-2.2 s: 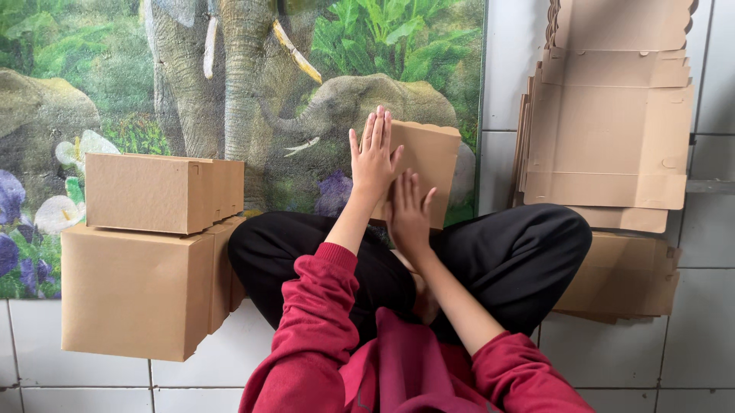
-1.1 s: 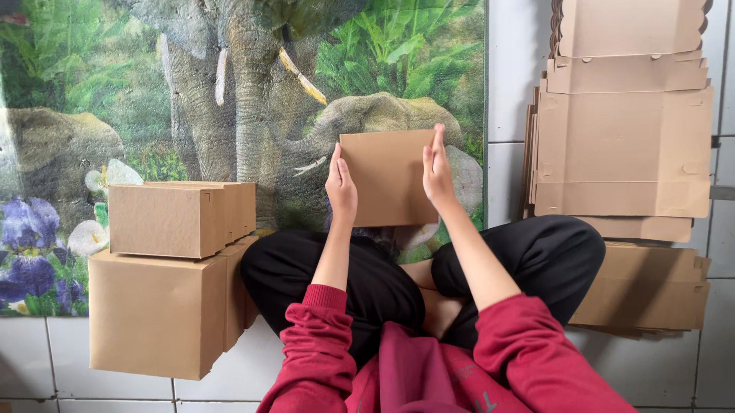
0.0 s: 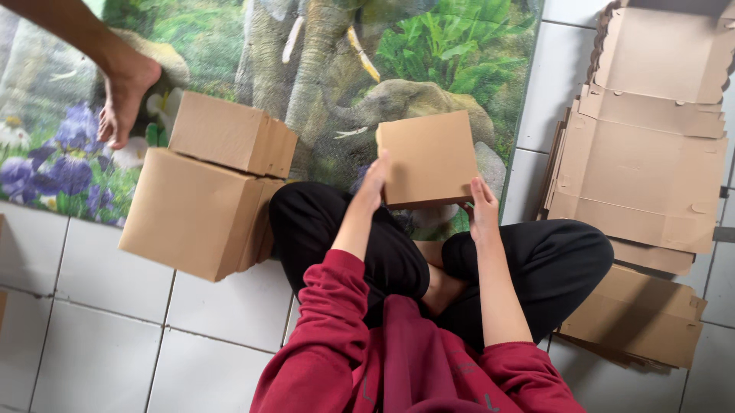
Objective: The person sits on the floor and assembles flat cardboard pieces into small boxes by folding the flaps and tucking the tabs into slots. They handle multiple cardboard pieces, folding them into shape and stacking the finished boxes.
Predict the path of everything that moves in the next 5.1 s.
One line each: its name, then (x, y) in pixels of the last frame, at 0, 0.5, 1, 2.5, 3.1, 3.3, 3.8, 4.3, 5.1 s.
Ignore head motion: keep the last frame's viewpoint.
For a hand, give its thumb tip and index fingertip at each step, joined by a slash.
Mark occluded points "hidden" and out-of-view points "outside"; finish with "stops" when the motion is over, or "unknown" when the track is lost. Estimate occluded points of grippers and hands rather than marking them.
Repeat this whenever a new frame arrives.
closed brown cardboard box: (427, 158) (425, 167) (284, 165) (185, 215) stops
small scalloped cardboard blank: (637, 314) (637, 314) (637, 314) (637, 314) (637, 314) (637, 314) (637, 314) (637, 314) (681, 324)
left hand: (389, 147)/(394, 153) (401, 183)/(368, 177) (318, 253)/(213, 213) (142, 335)/(128, 359) (516, 272)/(499, 299) (596, 364)/(577, 363) (561, 376)/(561, 375) (562, 373)/(560, 373) (567, 371)/(564, 373)
right hand: (474, 176)/(475, 173) (489, 177)/(493, 168) (384, 165)/(382, 143) (296, 192)/(290, 176) (502, 304)/(482, 303) (634, 332)/(617, 324) (578, 337)/(581, 343) (587, 327)/(601, 343) (666, 361)/(669, 359)

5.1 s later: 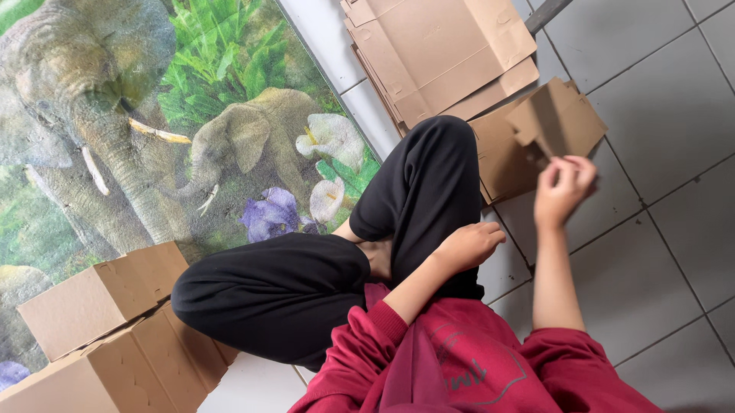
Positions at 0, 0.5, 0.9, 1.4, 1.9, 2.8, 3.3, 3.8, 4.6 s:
small scalloped cardboard blank: (557, 122) (528, 50) (298, 75) (300, 89) (302, 85) (295, 142) (292, 145) (292, 143) (298, 116)
left hand: (497, 240)/(497, 242) (366, 193)/(380, 187) (240, 217)/(239, 207) (271, 211)/(271, 202) (269, 209)/(270, 201) (284, 200)/(271, 202) (282, 202)/(277, 202) (281, 201)/(281, 201) (277, 198)/(269, 199)
right hand: (555, 168)/(553, 166) (641, 82)/(649, 71) (345, 124)/(342, 122) (332, 153)/(332, 138) (319, 139)/(327, 129) (306, 193)/(300, 185) (311, 183)/(311, 137) (316, 173)/(307, 135) (353, 119)/(358, 112)

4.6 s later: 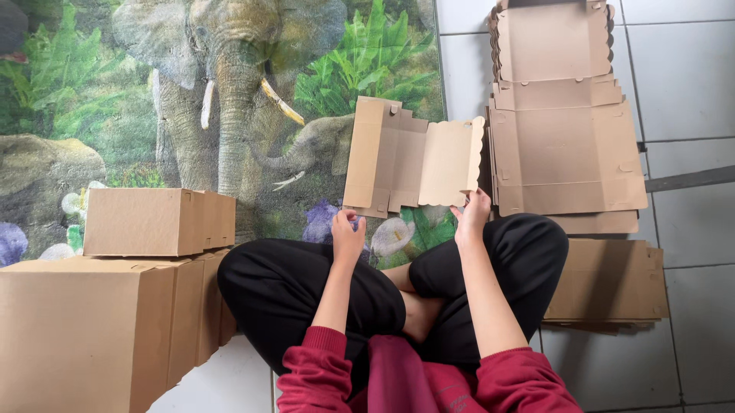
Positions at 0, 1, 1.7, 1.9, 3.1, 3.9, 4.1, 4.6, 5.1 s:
small scalloped cardboard blank: (413, 158) (410, 159) (417, 142) (432, 49) (387, 185) stops
left hand: (362, 220)/(353, 216) (361, 220)/(356, 216) (362, 220)/(358, 217) (359, 221)/(357, 217) (380, 241)/(393, 235) (390, 251)/(404, 230) (402, 250)/(418, 232) (409, 245)/(418, 230) (413, 243)/(416, 234)
right hand: (471, 189)/(475, 185) (445, 191)/(454, 188) (462, 170)/(474, 165) (486, 123)/(493, 112) (418, 204)/(433, 187) (420, 216)/(411, 201) (417, 219)/(408, 204) (425, 224)/(419, 202) (424, 220)/(417, 190)

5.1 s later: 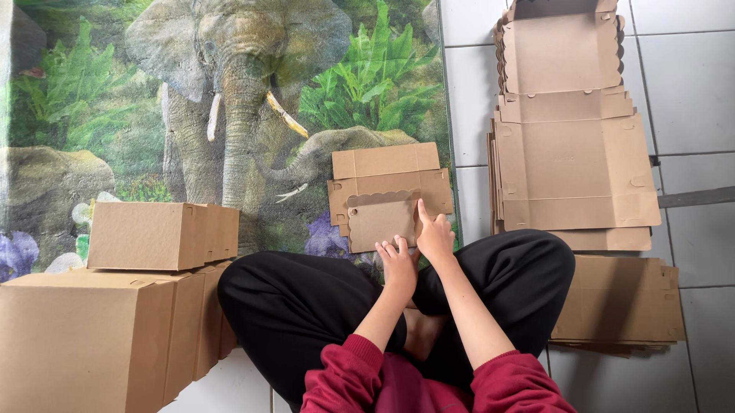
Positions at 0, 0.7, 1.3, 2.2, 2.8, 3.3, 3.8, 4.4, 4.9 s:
left hand: (416, 255)/(419, 246) (416, 254)/(422, 242) (407, 265)/(418, 240) (406, 268)/(417, 243) (408, 265)/(415, 244) (409, 264)/(415, 244) (407, 264)/(416, 239) (401, 262)/(412, 239) (366, 256)/(352, 239)
right hand: (427, 233)/(420, 202) (425, 232)/(419, 202) (424, 240)/(421, 224) (422, 247)/(423, 227) (417, 238)/(422, 208) (414, 241)/(421, 200) (425, 241)/(421, 219) (427, 249)/(421, 233) (429, 253)/(423, 236)

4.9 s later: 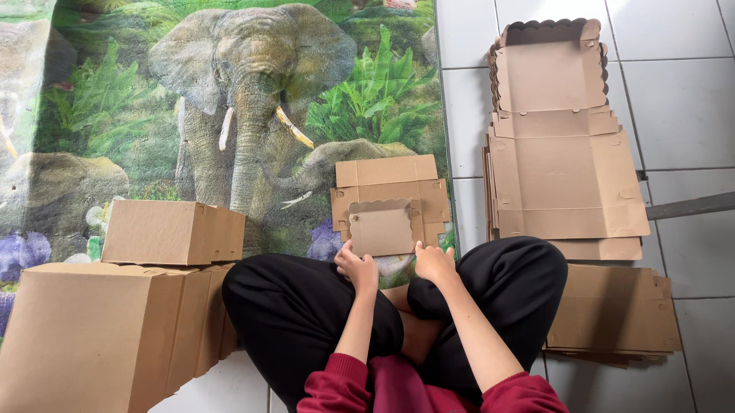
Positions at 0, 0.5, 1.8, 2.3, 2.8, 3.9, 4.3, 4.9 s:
left hand: (365, 263)/(352, 245) (357, 246)/(353, 218) (357, 255)/(352, 239) (357, 256)/(352, 243) (379, 267)/(372, 242) (377, 283)/(372, 256) stops
right hand: (426, 259)/(420, 244) (426, 257)/(420, 244) (427, 258)/(421, 244) (428, 258)/(421, 243) (425, 258)/(420, 243) (373, 250)/(362, 221) (374, 261)/(364, 239) (376, 244)/(358, 218)

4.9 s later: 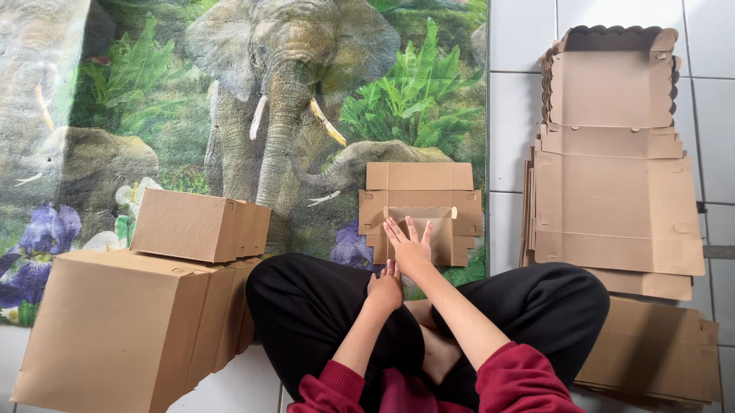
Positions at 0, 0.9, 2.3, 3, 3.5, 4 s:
left hand: (398, 292)/(396, 266) (394, 296)/(397, 270) (393, 295)/(394, 266) (394, 293)/(394, 265) (394, 293)/(394, 263) (394, 267)/(402, 250)
right hand: (402, 254)/(386, 224) (407, 277)/(390, 258) (399, 268)/(388, 242) (399, 269)/(387, 246) (400, 264)/(387, 239) (435, 261)/(415, 242)

